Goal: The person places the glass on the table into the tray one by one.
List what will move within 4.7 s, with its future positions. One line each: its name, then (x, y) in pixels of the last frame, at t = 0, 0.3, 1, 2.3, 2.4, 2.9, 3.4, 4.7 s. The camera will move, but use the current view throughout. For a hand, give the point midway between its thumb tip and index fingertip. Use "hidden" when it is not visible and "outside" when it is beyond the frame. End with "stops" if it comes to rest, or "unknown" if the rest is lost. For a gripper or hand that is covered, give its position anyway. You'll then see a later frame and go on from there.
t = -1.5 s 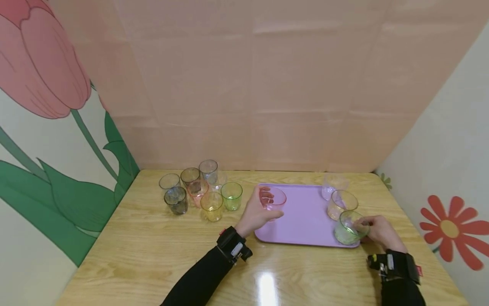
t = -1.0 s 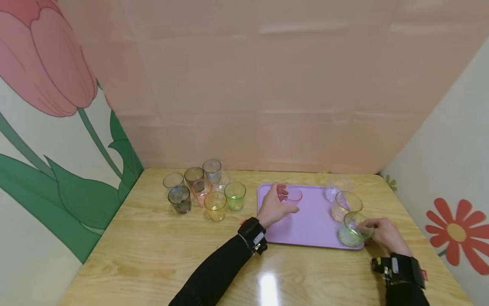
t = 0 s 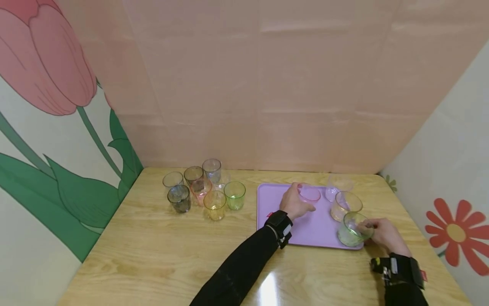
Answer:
pink glass: (307, 198) (309, 197) (311, 189) (312, 186) stops
left hand: (321, 198) (322, 197) (326, 189) (323, 187) (323, 188) (324, 188) (315, 184) (265, 201)

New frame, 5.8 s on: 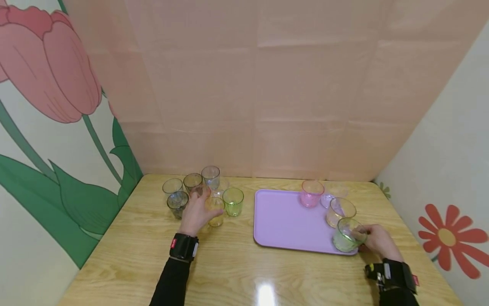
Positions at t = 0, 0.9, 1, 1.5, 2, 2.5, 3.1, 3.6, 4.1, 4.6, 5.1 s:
yellow glass: (215, 211) (218, 213) (218, 213) (219, 209) (224, 203) (238, 203) (249, 202) (268, 205) (294, 218) (303, 219) (311, 214)
left hand: (230, 200) (233, 209) (233, 210) (233, 208) (240, 201) (255, 202) (265, 201) (284, 203) (310, 216) (318, 216) (326, 212)

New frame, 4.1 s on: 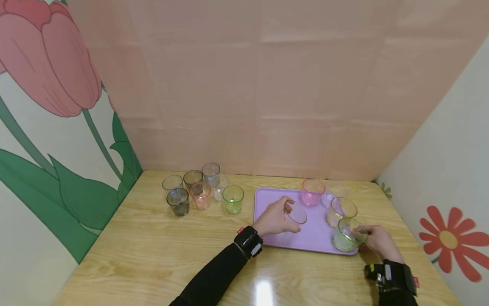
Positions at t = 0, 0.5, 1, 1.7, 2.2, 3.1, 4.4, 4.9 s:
yellow glass: (294, 218) (303, 218) (311, 213) (314, 211) stops
left hand: (310, 215) (318, 216) (326, 211) (325, 210) (325, 210) (322, 212) (289, 196) (276, 195)

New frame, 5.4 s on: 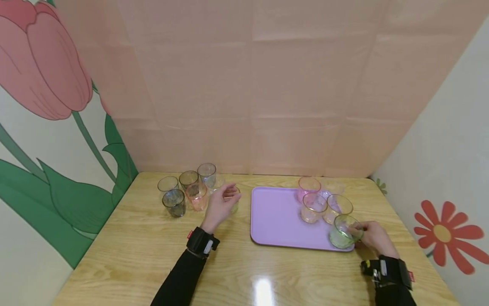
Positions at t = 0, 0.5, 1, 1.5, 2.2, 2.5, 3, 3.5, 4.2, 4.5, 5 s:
dark gray glass: (174, 203) (174, 203) (174, 203) (174, 203) (173, 202) (174, 203) (172, 198) (176, 191) (196, 190) (208, 189) (243, 195)
left hand: (251, 189) (226, 187) (203, 184) (189, 189) (185, 199) (184, 201) (185, 194) (191, 187) (213, 186) (225, 185) (260, 193)

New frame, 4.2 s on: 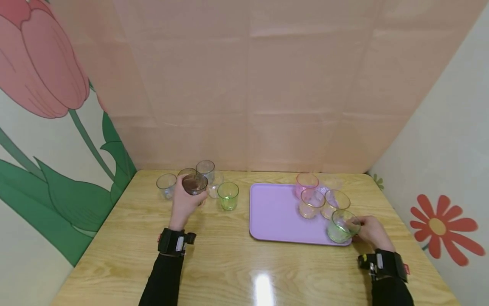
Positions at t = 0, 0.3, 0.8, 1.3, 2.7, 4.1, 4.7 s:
dark gray glass: (195, 187) (207, 186) (242, 192) (274, 205) (309, 225) (317, 225) (317, 224)
left hand: (212, 183) (224, 182) (259, 190) (291, 203) (326, 227) stops

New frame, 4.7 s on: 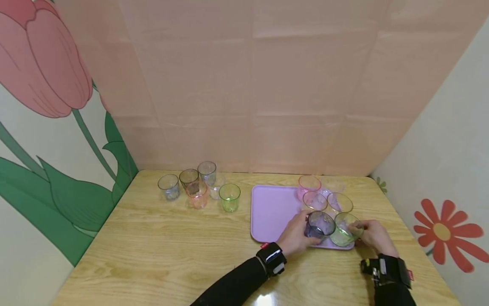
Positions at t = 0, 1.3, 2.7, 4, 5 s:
bright green glass: (229, 198) (229, 198) (230, 198) (235, 195) (271, 198)
left hand: (330, 227) (283, 204) (243, 190) (249, 193) (285, 195)

